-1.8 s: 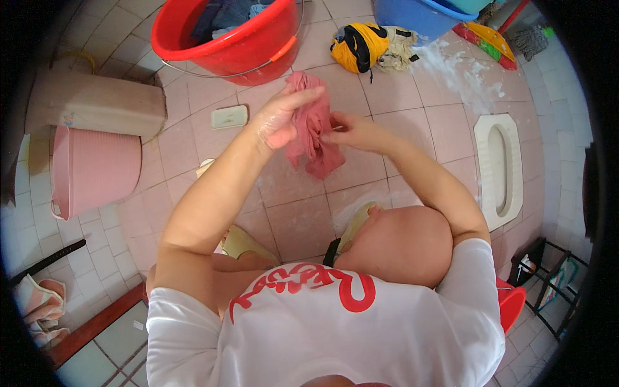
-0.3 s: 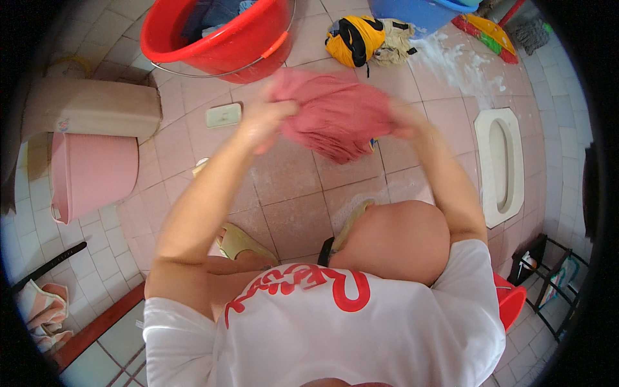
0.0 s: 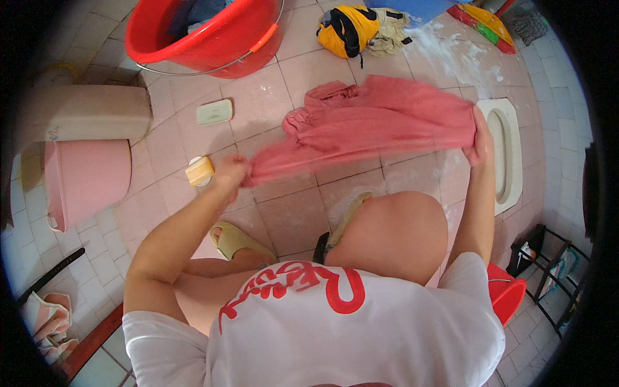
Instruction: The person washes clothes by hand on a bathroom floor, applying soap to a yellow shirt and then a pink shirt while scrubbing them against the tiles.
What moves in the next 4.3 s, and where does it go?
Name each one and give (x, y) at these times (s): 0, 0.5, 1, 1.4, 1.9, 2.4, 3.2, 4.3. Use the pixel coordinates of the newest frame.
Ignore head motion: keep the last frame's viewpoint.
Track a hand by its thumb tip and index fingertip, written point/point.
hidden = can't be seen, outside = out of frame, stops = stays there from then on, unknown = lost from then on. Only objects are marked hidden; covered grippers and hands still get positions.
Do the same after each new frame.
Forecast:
pink T-shirt: (368, 124) (342, 154) (347, 145) (372, 66) (398, 8) (493, 43) (358, 106) (358, 136)
left hand: (252, 171)/(251, 165) (284, 175)/(280, 172) (339, 114)/(348, 101) (222, 8)/outside unknown
right hand: (471, 109)/(460, 103) (391, 125)/(398, 111) (408, 107)/(398, 96) (551, 74)/(547, 60) unknown

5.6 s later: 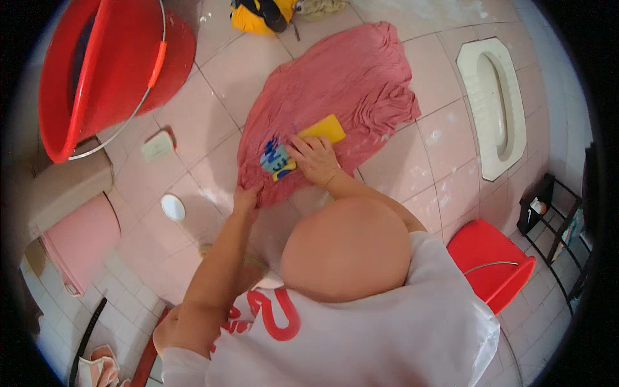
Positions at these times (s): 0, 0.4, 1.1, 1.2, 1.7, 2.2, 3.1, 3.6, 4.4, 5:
pink T-shirt: (329, 102) (325, 117) (331, 116) (324, 116) (326, 121) (323, 79) (334, 110) (335, 103) (345, 103) (333, 110)
yellow soap bar: (323, 132) (385, 91) (381, 97) (380, 87) (317, 52) (176, 213) (174, 207) stops
pale scrub brush: (157, 146) (157, 146) (157, 146) (157, 146) (157, 146) (157, 146) (255, 154) (285, 122) (318, 126) (287, 159)
left hand: (258, 181)/(248, 173) (256, 190)/(248, 175) (266, 194)/(259, 187) (262, 185)/(253, 181) (261, 185)/(257, 182) (270, 174)/(265, 168) (261, 191)/(258, 191) (250, 192)/(245, 192) (262, 184)/(251, 182) (256, 191)/(247, 190)
right hand: (323, 140)/(324, 131) (364, 92)/(378, 82) (372, 104)/(376, 92) (371, 89)/(377, 80) (313, 64)/(321, 55) (189, 209)/(174, 212) (274, 159)/(256, 149) (292, 137)/(287, 123) (310, 136)/(307, 119) (293, 168)/(286, 157)

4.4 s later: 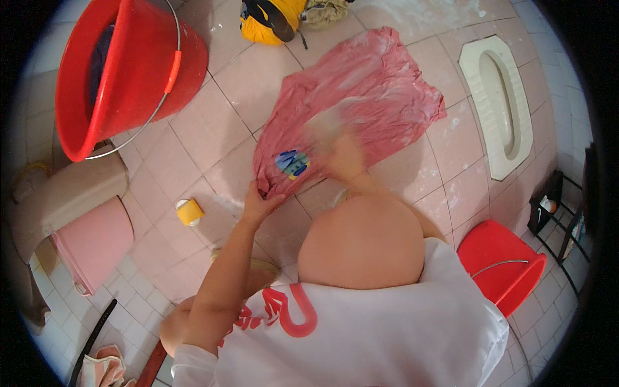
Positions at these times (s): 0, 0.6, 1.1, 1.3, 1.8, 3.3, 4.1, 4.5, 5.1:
pink T-shirt: (353, 106) (341, 114) (351, 113) (346, 122) (347, 130) (332, 144) (339, 120) (329, 125) (334, 118)
pale scrub brush: (325, 129) (297, 162) (291, 146) (377, 56) (350, 54) (266, 99) (268, 182) (355, 47) (383, 90)
left hand: (275, 189)/(264, 187) (269, 196)/(260, 195) (266, 207)/(264, 209) (271, 210)/(268, 212) (272, 210)/(270, 211) (272, 204)/(271, 209) (260, 195)/(259, 202) (257, 169)/(253, 174) (265, 175)/(268, 179)
right hand: (319, 140)/(315, 123) (305, 172)/(298, 161) (301, 167)/(290, 152) (364, 68)/(371, 53) (345, 65)/(347, 47) (274, 120)/(263, 106) (282, 160)/(274, 143) (344, 60)/(349, 39) (375, 100)/(377, 81)

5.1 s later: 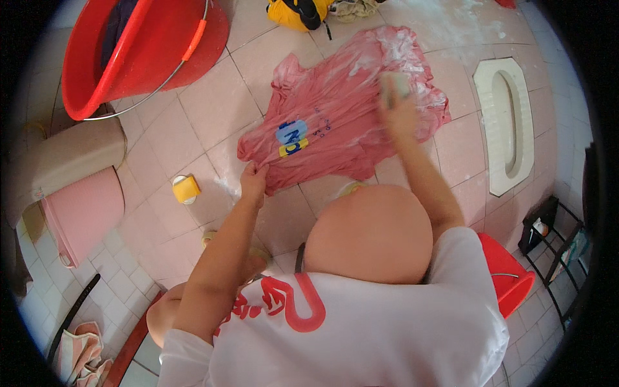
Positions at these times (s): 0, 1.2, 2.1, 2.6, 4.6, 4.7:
pink T-shirt: (340, 111) (349, 106) (335, 122) (338, 126) (336, 102) (336, 101)
pale scrub brush: (394, 89) (278, 156) (352, 62) (380, 66) (368, 110) (390, 102)
left hand: (265, 161)/(267, 165) (265, 173)/(262, 156) (261, 190)/(259, 180) (260, 187)/(252, 174) (266, 167)/(259, 156) (265, 166)/(259, 155)
right hand: (383, 98)/(388, 80) (293, 151)/(279, 140) (340, 70)/(346, 60) (367, 75)/(374, 60) (352, 130)/(352, 110) (373, 123)/(380, 102)

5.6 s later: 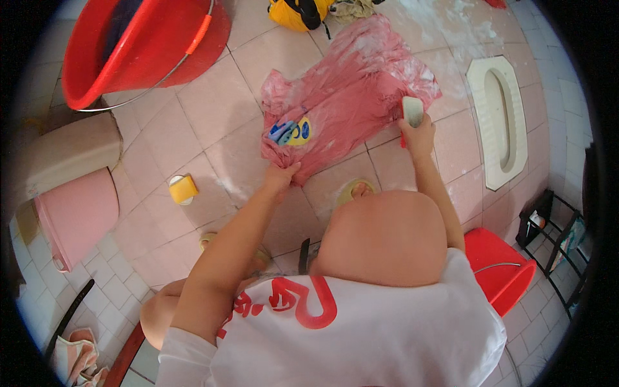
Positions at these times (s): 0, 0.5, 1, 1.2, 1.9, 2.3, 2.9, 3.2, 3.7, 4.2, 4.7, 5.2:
pink T-shirt: (343, 102) (340, 103) (338, 103) (330, 101) (332, 111) (338, 111) (329, 127) (349, 109) (335, 129) (329, 131) (336, 112) (335, 112)
pale scrub brush: (413, 112) (406, 88) (404, 94) (292, 160) (375, 90) (284, 161) (330, 88) (297, 107) (318, 77) (315, 75) (266, 108) (258, 125)
left hand: (296, 161)/(289, 151) (277, 174)/(272, 165) (276, 177)/(274, 166) (274, 181)/(271, 170) (271, 201)/(271, 191) (272, 189)/(271, 185) (274, 197)/(273, 202) (272, 177)/(273, 186) (257, 178)/(257, 184) (265, 177)/(266, 177) (262, 179)/(266, 185) (260, 186)/(265, 192)
right hand: (395, 117)/(408, 104) (388, 101)/(392, 82) (388, 107)/(392, 89) (297, 178)/(288, 160) (368, 105)/(367, 91) (300, 152)/(293, 140) (331, 102)/(332, 91) (303, 130)/(298, 112) (310, 101)/(312, 84) (312, 101)/(309, 84) (276, 139)/(258, 123) (267, 146)/(256, 133)

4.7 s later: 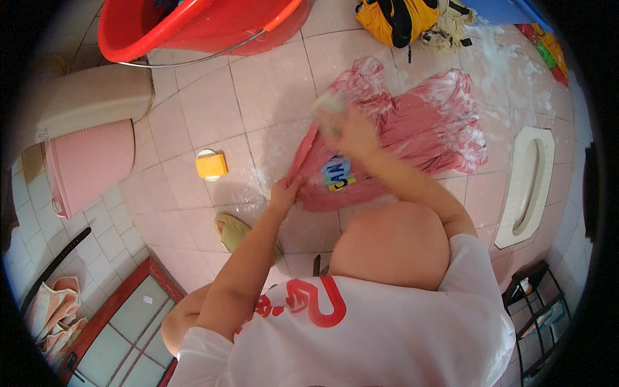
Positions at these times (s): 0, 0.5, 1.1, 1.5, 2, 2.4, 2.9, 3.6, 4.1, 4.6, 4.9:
pink T-shirt: (392, 134) (390, 133) (385, 133) (388, 135) (388, 132) (387, 135) (386, 137) (387, 135) (391, 132) (400, 137) (383, 147)
pale scrub brush: (329, 109) (314, 124) (310, 180) (335, 132) (340, 145) (462, 128) (490, 151) (348, 172) (333, 158) (340, 143) (470, 101)
left hand: (300, 176)/(301, 182) (295, 182)/(297, 188) (283, 180)/(284, 182) (304, 177)/(306, 179) (292, 169)/(294, 165) (297, 170)/(295, 168) (292, 176)/(279, 173) (297, 183)/(292, 182) (302, 163)/(288, 156) (302, 183)/(290, 183) (301, 187)/(289, 183)
right hand: (329, 143)/(316, 123) (317, 148)/(310, 131) (322, 165)/(310, 155) (347, 156)/(343, 136) (355, 157)/(353, 138) (438, 128)/(445, 116) (464, 144)/(476, 137) (370, 174)/(373, 155) (361, 154)/(359, 140) (361, 146)/(361, 128) (454, 105)/(463, 93)

